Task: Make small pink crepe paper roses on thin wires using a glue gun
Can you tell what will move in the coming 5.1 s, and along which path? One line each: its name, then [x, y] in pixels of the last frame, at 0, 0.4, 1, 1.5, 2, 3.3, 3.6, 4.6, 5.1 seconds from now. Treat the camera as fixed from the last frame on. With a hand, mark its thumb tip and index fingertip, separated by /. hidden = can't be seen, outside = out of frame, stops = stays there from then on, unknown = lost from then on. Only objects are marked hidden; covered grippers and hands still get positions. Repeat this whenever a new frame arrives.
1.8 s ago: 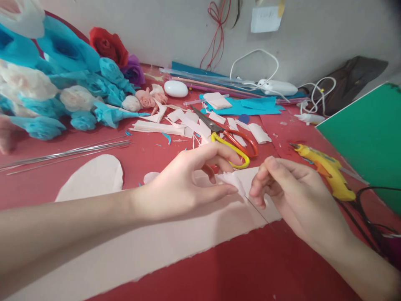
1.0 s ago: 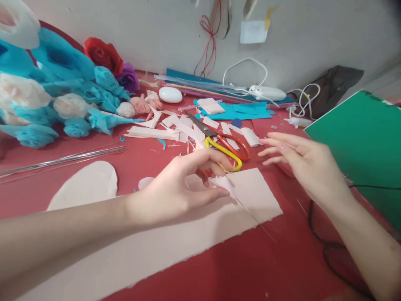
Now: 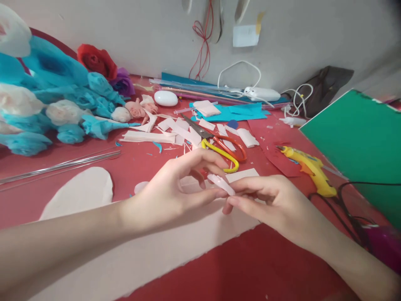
pink crepe paper rose on wire: [221, 184] [229, 182] [257, 208] [264, 209] [263, 206] [239, 160] [244, 158] [247, 160] [247, 163]
left hand: [224, 191]/[226, 172] [238, 202]/[240, 194] [248, 206]/[276, 214] [243, 199]/[261, 207] [259, 191]/[279, 188] [255, 186]/[264, 214] [261, 193]/[259, 224] unknown
right hand: [229, 199]/[211, 196] [230, 203]/[221, 191] [239, 208]/[228, 200] [242, 199]/[220, 192] [235, 186]/[210, 197] [230, 192]/[228, 212] [233, 191]/[234, 216] [239, 192]/[238, 225] [239, 186]/[236, 225]

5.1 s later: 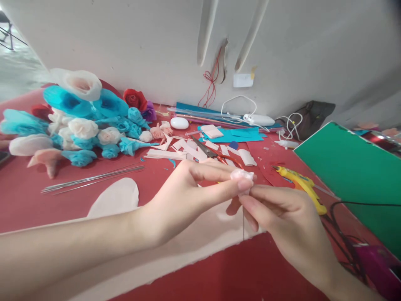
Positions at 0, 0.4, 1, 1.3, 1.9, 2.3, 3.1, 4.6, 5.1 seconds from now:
pink crepe paper rose on wire: [242, 179] [267, 208] [270, 220] [267, 221] [262, 219] [256, 210] [253, 207] [279, 158] [264, 161]
left hand: [251, 182]/[251, 214] [268, 222]/[281, 207] [261, 219]/[276, 196] [262, 219]/[270, 204] [251, 209]/[255, 205] [249, 203]/[249, 200] [249, 203]/[248, 199] [241, 177]/[235, 187] [236, 178]/[242, 179]
right hand: [238, 193]/[236, 220] [253, 214]/[244, 218] [262, 208]/[244, 216] [248, 212]/[245, 219] [246, 197]/[229, 202] [235, 201]/[226, 199] [239, 203]/[231, 200] [266, 172]/[247, 163] [261, 169]/[239, 166]

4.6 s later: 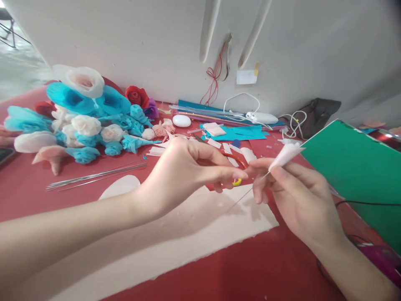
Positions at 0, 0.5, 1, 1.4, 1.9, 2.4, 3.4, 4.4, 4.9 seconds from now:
pink crepe paper rose on wire: [285, 156] [270, 159] [254, 166] [276, 152] [284, 147] [287, 145] [266, 154] [330, 120] [309, 127]
left hand: [245, 175]/[239, 185] [241, 176]/[247, 177] [245, 185]/[253, 194] [239, 175]/[242, 193] [235, 169]/[243, 167] [239, 178]/[243, 173] [236, 179]/[229, 182] [259, 145]/[254, 141] [259, 147]/[259, 134]
right hand: [271, 170]/[252, 161] [267, 167]/[244, 163] [246, 179]/[225, 171] [270, 159]/[248, 157] [276, 154]/[255, 152] [278, 151]/[258, 152] [260, 162]/[244, 167] [321, 124]/[295, 132] [301, 134]/[281, 143]

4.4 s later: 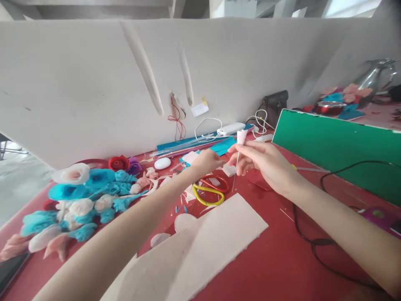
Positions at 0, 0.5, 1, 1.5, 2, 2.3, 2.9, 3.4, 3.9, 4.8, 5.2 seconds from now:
pink crepe paper rose on wire: [241, 138] [233, 147] [217, 165] [192, 224] [194, 226] [210, 257] [222, 215] [214, 205] [209, 204] [205, 193] [202, 191]
pink crepe paper petal: [160, 240] [160, 240] [160, 240] [160, 240] [162, 241] [169, 218] [200, 197] [196, 190] [197, 201] [201, 193] [197, 191]
left hand: [225, 161]/[223, 158] [218, 168]/[218, 155] [176, 196]/[196, 198] [159, 239]/[164, 234] [160, 241]/[159, 246] [160, 219]/[165, 217] [200, 200]/[208, 184] [192, 193]/[210, 199] [199, 212]/[210, 191] [202, 204]/[214, 198] [202, 203]/[213, 184]
right hand: [235, 145]/[228, 152] [229, 154]/[223, 163] [214, 175]/[216, 189] [191, 236]/[196, 247] [189, 243]/[195, 253] [201, 243]/[178, 245] [205, 217]/[191, 216] [195, 220]/[206, 230] [194, 220]/[211, 232] [198, 223]/[201, 222] [199, 210]/[216, 236]

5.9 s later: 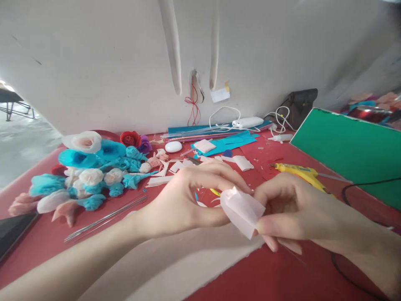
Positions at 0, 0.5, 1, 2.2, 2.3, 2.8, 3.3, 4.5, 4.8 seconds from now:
pink crepe paper rose on wire: [239, 209] [240, 221] [241, 224] [241, 232] [240, 231] [246, 222] [243, 213] [239, 196] [242, 193]
pink crepe paper petal: [243, 215] [245, 226] [247, 229] [251, 231] [252, 230] [250, 222] [245, 214] [238, 199] [239, 198]
yellow glue gun: [304, 174] [304, 174] [304, 174] [304, 174] [304, 174] [304, 174] [304, 174] [341, 173] [320, 189]
left hand: [241, 215]/[251, 211] [247, 234]/[252, 221] [242, 240]/[262, 215] [251, 219]/[245, 249] [253, 216]/[242, 246] [237, 210]/[240, 234] [234, 208]/[238, 217] [225, 193]/[241, 203] [227, 189]/[237, 204]
right hand: [248, 228]/[255, 239] [255, 240]/[265, 252] [256, 246]/[266, 256] [261, 240]/[251, 236] [262, 241]/[253, 236] [254, 224]/[244, 222] [256, 212]/[250, 215] [293, 200]/[308, 182] [288, 205]/[297, 185]

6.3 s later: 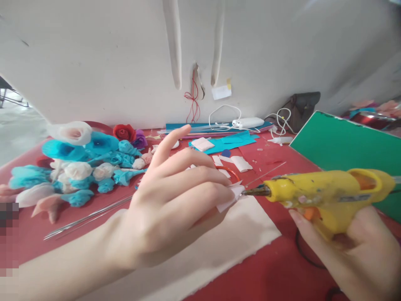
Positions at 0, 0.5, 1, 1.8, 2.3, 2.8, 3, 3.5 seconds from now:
yellow glue gun: [330, 194] [334, 197] [336, 195] [337, 198] [337, 195] [342, 197] [341, 197] [338, 195]
left hand: [222, 187]/[229, 205] [223, 186]/[232, 206] [223, 186]/[230, 208] [222, 188]/[230, 209] [223, 185]/[231, 209] [220, 184]/[232, 209] [221, 186]/[232, 212] [223, 191]/[232, 213]
right hand: [294, 215]/[306, 199] [291, 214]/[308, 205] [292, 210]/[310, 206] [292, 212]/[315, 211] [292, 213]/[313, 206] [290, 212]/[313, 205] unknown

